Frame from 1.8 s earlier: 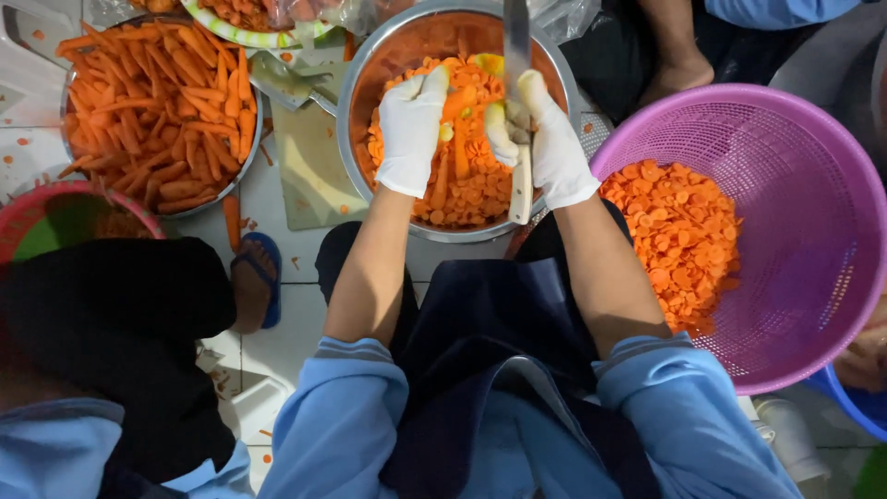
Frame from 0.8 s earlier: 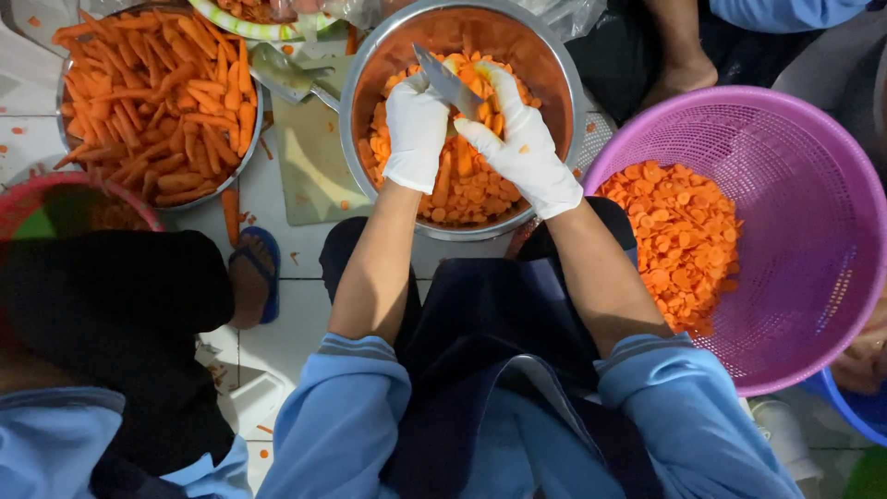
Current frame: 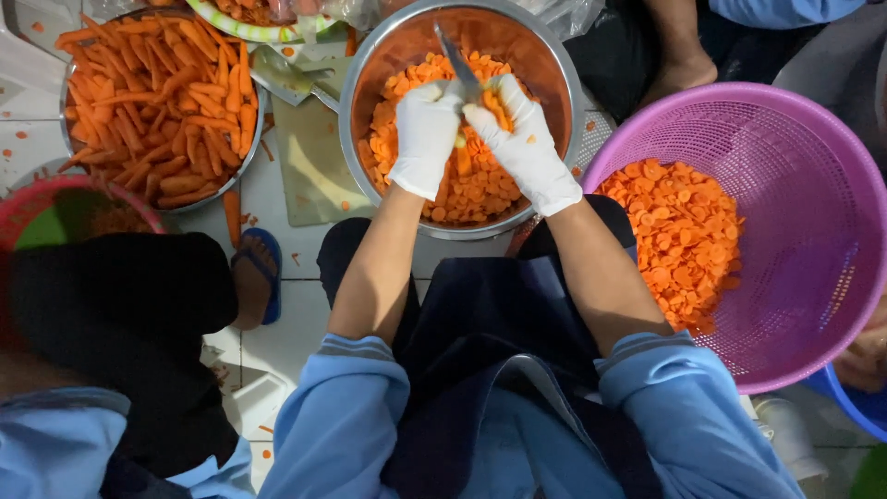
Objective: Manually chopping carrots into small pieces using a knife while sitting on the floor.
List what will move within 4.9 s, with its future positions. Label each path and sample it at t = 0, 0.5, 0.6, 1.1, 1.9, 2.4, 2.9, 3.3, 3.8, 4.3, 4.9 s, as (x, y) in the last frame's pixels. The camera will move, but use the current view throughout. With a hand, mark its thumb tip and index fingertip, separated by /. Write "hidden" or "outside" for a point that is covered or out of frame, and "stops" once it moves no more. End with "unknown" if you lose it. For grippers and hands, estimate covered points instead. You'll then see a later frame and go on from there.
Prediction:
knife with cream handle: (474, 94) (473, 104) (475, 93) (461, 113) (461, 113) (464, 107) (477, 95) (465, 114) (483, 91) (466, 105) (462, 111)
left hand: (456, 86)/(469, 90) (462, 96)/(469, 92) (465, 97)/(474, 93) (458, 89)/(466, 90) (448, 90)/(457, 97) (438, 85)/(452, 87) (448, 90)/(460, 101) (433, 81)/(446, 90) (456, 93)/(473, 99) (434, 75)/(447, 91) (452, 99)/(465, 91)
right hand: (468, 118)/(473, 97) (462, 127)/(476, 96) (470, 113)/(474, 98) (455, 138)/(470, 88) (456, 139)/(476, 84) (457, 134)/(466, 82) (465, 111)/(471, 110) (456, 138)/(466, 80) (472, 107)/(475, 101) (460, 130)/(468, 82) (457, 136)/(469, 89)

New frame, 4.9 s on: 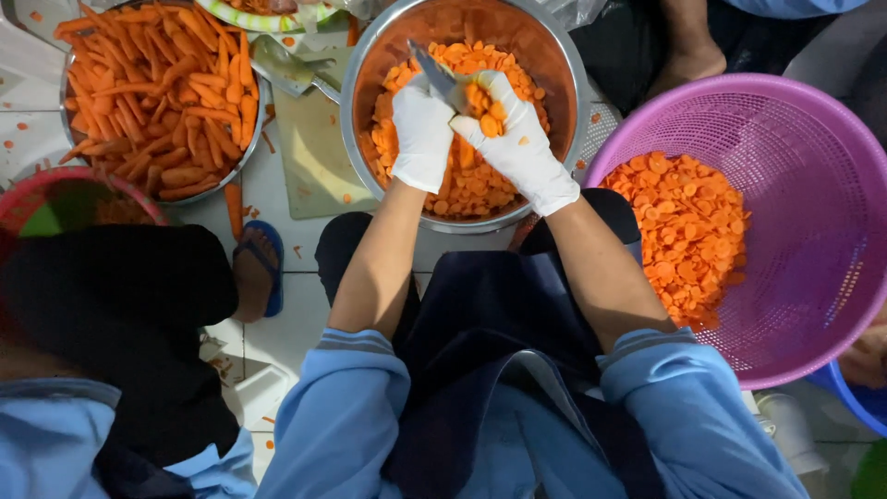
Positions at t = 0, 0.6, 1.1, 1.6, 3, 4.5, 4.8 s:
knife with cream handle: (462, 103) (457, 114) (454, 114) (464, 102) (465, 97) (483, 92) (485, 79)
left hand: (452, 91)/(466, 83) (437, 72)/(454, 81) (461, 99)/(476, 93) (455, 96)/(472, 90) (449, 89)/(461, 99) (454, 93)/(471, 90) (458, 79)/(474, 83)
right hand: (456, 129)/(469, 80) (448, 141)/(459, 75) (449, 139)/(463, 71) (460, 129)/(469, 87) (460, 121)/(464, 94) (478, 96)/(481, 74) (473, 92)/(498, 61)

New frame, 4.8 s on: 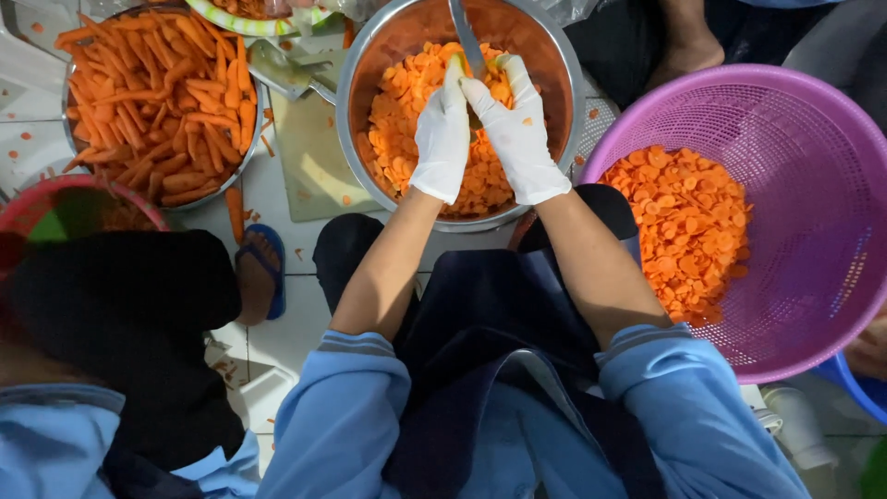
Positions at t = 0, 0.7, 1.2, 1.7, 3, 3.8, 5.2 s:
knife with cream handle: (481, 78) (487, 108) (455, 113) (464, 95) (465, 92) (499, 104) (464, 96)
thick peeled carrot: hidden (458, 99) (450, 85) hidden hidden (475, 85) (469, 66)
left hand: (454, 79)/(471, 82) (432, 76)/(462, 87) (437, 89)/(443, 89) (441, 100)/(458, 86) (446, 92)/(463, 81) (468, 72)/(473, 66) (450, 80)/(459, 54)
right hand: (469, 91)/(494, 59) (480, 84)/(473, 79) (444, 137)/(459, 70) (458, 115)/(462, 94) (461, 115)/(459, 79) (494, 70)/(481, 73) (463, 123)/(485, 54)

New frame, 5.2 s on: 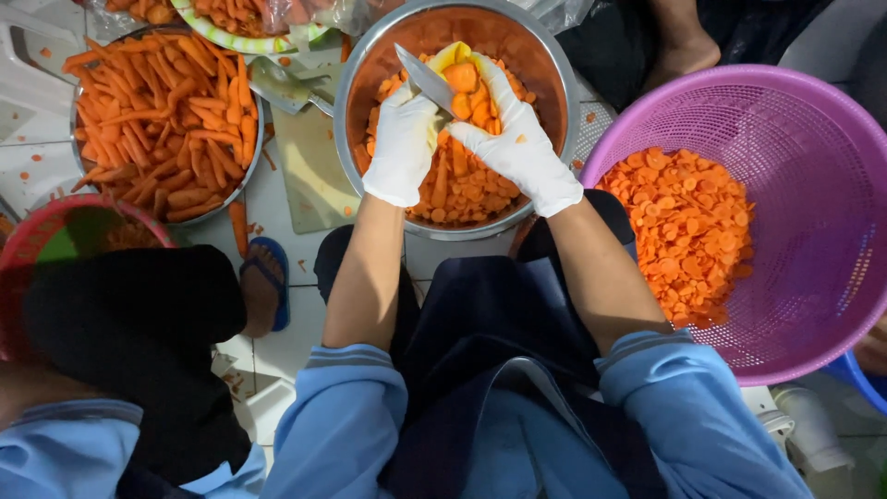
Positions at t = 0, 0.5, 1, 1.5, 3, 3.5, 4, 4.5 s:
knife with cream handle: (455, 107) (457, 107) (470, 92) (509, 109) (502, 107) (461, 108) (466, 94) (473, 91)
thick peeled carrot: (459, 78) (464, 84) (474, 87) (473, 92) (470, 89) (462, 80) (467, 87) (462, 90)
left hand: (441, 92)/(449, 66) (447, 105)/(452, 75) (455, 121)/(457, 85) (460, 97)/(469, 71) (457, 98)/(460, 73) (445, 99)/(453, 71) (457, 119)/(461, 80) (461, 116)/(466, 90)
right hand: (454, 134)/(474, 65) (457, 136)/(479, 72) (465, 115)/(493, 70) (513, 69)/(486, 83) (494, 86)/(482, 78) (460, 131)/(480, 71) (463, 116)/(496, 70) (467, 111)/(486, 69)

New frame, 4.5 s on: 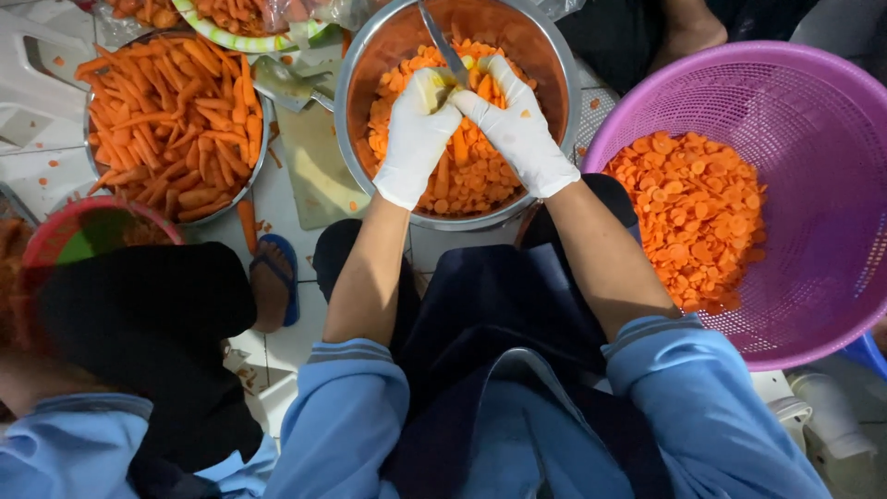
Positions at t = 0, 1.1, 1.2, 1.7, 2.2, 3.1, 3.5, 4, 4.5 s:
knife with cream handle: (466, 83) (489, 102) (494, 102) (498, 112) (492, 99) (441, 112) (476, 113) (501, 110) (485, 103)
thick peeled carrot: (455, 83) (455, 86) (459, 83) (378, 90) hidden hidden hidden hidden hidden
slender peeled carrot: (460, 144) (460, 144) (460, 144) (460, 144) hidden hidden hidden hidden (433, 107)
left hand: (455, 109)/(459, 83) (453, 94)/(456, 68) (446, 92)/(449, 68) (367, 88)/(369, 78) (494, 163)/(477, 125) (455, 167)/(455, 136) (484, 166)/(476, 145) (463, 155)/(458, 146) (441, 117)/(445, 121)
right hand: (460, 103)/(479, 61) (485, 60)/(468, 83) (498, 50)/(465, 63) (485, 72)/(497, 45) (489, 53)/(509, 29) (441, 91)/(458, 36) (460, 75)/(464, 37) (491, 50)/(504, 20) (487, 31)/(470, 25)

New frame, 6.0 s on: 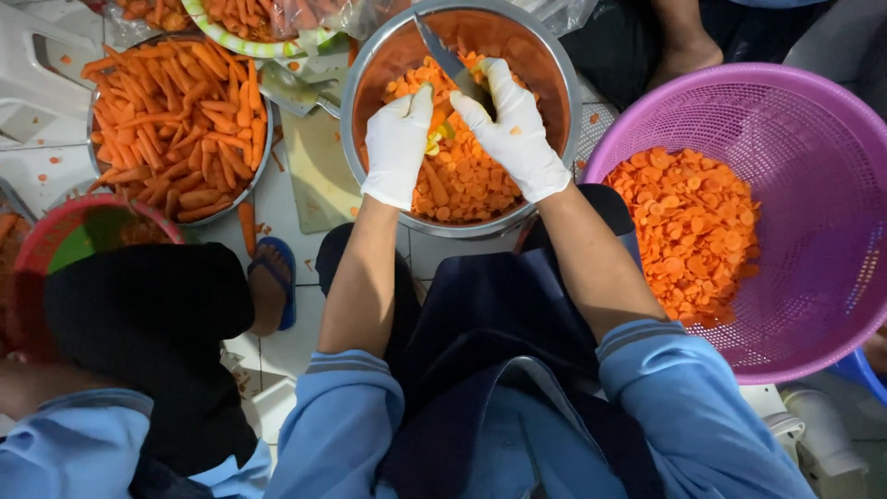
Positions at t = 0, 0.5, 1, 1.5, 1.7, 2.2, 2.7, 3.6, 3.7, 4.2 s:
knife with cream handle: (474, 91) (477, 94) (483, 84) (472, 96) (481, 86) (470, 106) (467, 106) (461, 101) (469, 93) (457, 109)
right hand: (460, 103)/(472, 74) (466, 107)/(473, 61) (468, 96)/(473, 88) (458, 111)/(465, 81) (466, 100)/(467, 79) (453, 120)/(465, 69) (455, 119)/(461, 73) (450, 117)/(455, 92) (452, 109)/(455, 100) (445, 127)/(453, 77)

